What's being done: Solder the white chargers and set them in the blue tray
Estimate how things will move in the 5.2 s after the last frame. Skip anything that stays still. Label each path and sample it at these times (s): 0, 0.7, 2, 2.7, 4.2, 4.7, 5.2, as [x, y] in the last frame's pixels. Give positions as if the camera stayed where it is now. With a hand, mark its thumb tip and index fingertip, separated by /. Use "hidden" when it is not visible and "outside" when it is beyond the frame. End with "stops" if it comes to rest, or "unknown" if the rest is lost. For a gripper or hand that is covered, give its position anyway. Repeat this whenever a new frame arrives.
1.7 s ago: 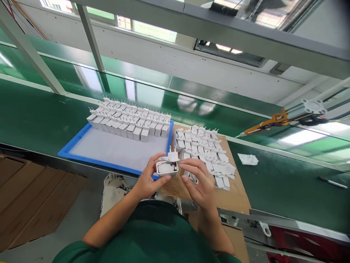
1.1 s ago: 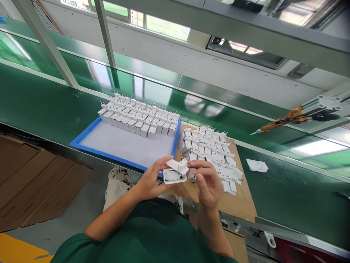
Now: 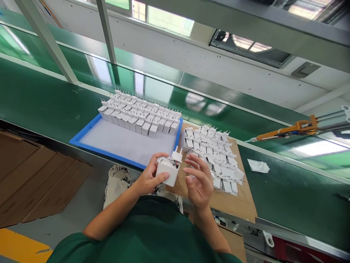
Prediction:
white charger: [168, 171] [169, 174] [162, 181] [161, 179] [163, 176] [160, 136] [157, 137]
left hand: [169, 174]/[168, 157] [169, 181]/[168, 158] [161, 181]/[167, 161] [161, 179]/[159, 166] [158, 173]/[157, 168] [159, 144]/[159, 141] [153, 144]/[157, 137]
right hand: [187, 175]/[185, 168] [184, 166]/[183, 152] [176, 183]/[174, 175] [175, 180]/[173, 172] [164, 189]/[165, 170] [174, 169]/[175, 153] [153, 151]/[158, 137]

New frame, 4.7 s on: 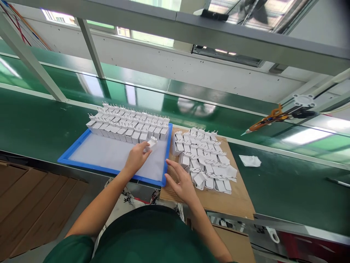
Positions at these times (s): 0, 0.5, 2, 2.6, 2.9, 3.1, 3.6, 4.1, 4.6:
orange dispensing tool with blue tip: [261, 123] [261, 123] [264, 123] [275, 143] [293, 177] [289, 198] [256, 158] [280, 162] [285, 161]
white charger: hidden hidden [175, 145] [154, 160] [153, 159] [153, 160] [156, 158] [173, 160] [174, 163]
left hand: [151, 151]/[151, 148] [145, 153]/[149, 144] [178, 153]/[176, 140] [156, 171]/[156, 153] [155, 163]/[153, 151] [149, 157]/[151, 154] [156, 163]/[155, 154] [168, 167]/[171, 154] [172, 169]/[177, 154]
right hand: [167, 175]/[166, 159] [145, 159]/[150, 144] [249, 131]/[267, 125] [258, 145]/[269, 138] [274, 177]/[284, 163] [289, 212]/[290, 182] [252, 180]/[245, 145] [244, 179]/[246, 150] [241, 174]/[249, 150]

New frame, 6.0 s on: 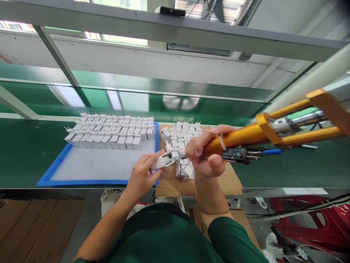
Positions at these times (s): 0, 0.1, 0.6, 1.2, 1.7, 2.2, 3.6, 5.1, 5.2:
orange dispensing tool with blue tip: [232, 140] [232, 141] [233, 145] [234, 146] [234, 146] [233, 146] [234, 148] [238, 147] [238, 148]
white charger: [162, 160] [162, 160] [168, 164] [171, 164] [172, 164] [170, 164] [152, 160] [143, 159] [143, 160]
left hand: [163, 167]/[165, 152] [163, 167]/[164, 152] [170, 172]/[167, 157] [176, 171]/[171, 157] [176, 171]/[170, 156] [174, 171]/[169, 156] [153, 167]/[151, 157] [141, 163]/[144, 149] [142, 163]/[146, 152]
right hand: [213, 159]/[215, 135] [214, 163]/[216, 136] [216, 173]/[217, 142] [219, 167]/[216, 142] [219, 166]/[215, 142] [220, 166]/[217, 142] [230, 172]/[218, 144] [233, 166]/[223, 141] [234, 166]/[223, 141]

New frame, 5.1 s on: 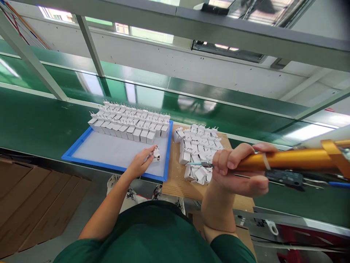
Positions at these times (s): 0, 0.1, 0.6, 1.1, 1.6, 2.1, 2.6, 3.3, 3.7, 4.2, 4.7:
orange dispensing tool with blue tip: [276, 161] [276, 161] [275, 161] [276, 161] [275, 160] [275, 158] [274, 157] [278, 159] [277, 158] [273, 154] [270, 154]
white charger: [155, 154] [155, 155] [152, 157] [153, 158] [154, 158] [153, 158] [155, 142] [157, 139] stops
white charger: hidden hidden hidden hidden [187, 156] [187, 156] [187, 156] [187, 156] [187, 155] [159, 153] [150, 155]
left hand: [152, 157]/[157, 145] [153, 157]/[158, 148] [155, 159]/[154, 155] [155, 160]/[157, 160] [152, 163]/[157, 161] [150, 164]/[155, 160] [153, 149]/[157, 143] [180, 161]/[178, 150] [183, 162]/[183, 152] [156, 159]/[156, 150] [154, 159]/[153, 150]
right hand: [265, 179]/[257, 151] [266, 180]/[257, 151] [265, 178]/[257, 151] [266, 179]/[257, 151] [265, 179]/[256, 152] [263, 177]/[258, 150] [259, 173]/[257, 148] [261, 175]/[260, 151] [260, 174]/[259, 149] [256, 168]/[256, 145] [256, 169]/[256, 144]

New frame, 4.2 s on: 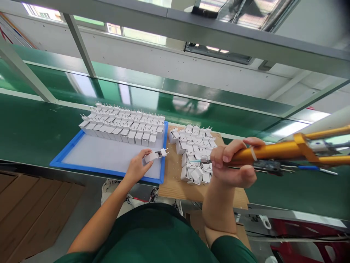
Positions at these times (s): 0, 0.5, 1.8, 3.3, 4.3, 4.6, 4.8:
orange dispensing tool with blue tip: [262, 153] [261, 153] [243, 153] [265, 152] [273, 158] stops
white charger: [154, 156] [144, 157] [145, 163] [196, 163] [183, 163] [188, 168] [190, 171]
left hand: [152, 161]/[151, 152] [149, 161]/[148, 152] [161, 164]/[158, 148] [169, 166]/[175, 150] [173, 167]/[170, 151] [180, 170]/[176, 152] [184, 171]/[179, 153]
right hand: [248, 167]/[247, 144] [248, 167]/[247, 143] [295, 190]/[262, 149] [234, 170]/[244, 145] [242, 181]/[246, 150] stops

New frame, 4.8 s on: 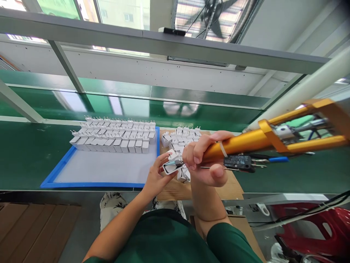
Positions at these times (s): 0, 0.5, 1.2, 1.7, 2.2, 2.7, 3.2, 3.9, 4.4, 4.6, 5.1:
white charger: [171, 166] [172, 166] [172, 166] [172, 166] [171, 166] [149, 164] [146, 160] [146, 159] [142, 163] stops
left hand: [177, 171]/[171, 155] [178, 171]/[173, 154] [178, 172]/[172, 154] [177, 172]/[172, 155] [177, 172]/[171, 156] [151, 169]/[150, 156] [149, 161]/[150, 155] [146, 163]/[149, 153] [145, 165]/[147, 158] stops
right hand: [215, 169]/[215, 142] [215, 166]/[216, 142] [216, 166]/[217, 142] [215, 167]/[219, 141] [216, 168]/[218, 142] [224, 169]/[219, 143] [226, 166]/[221, 143] [227, 164]/[224, 142] [226, 164]/[223, 141] stops

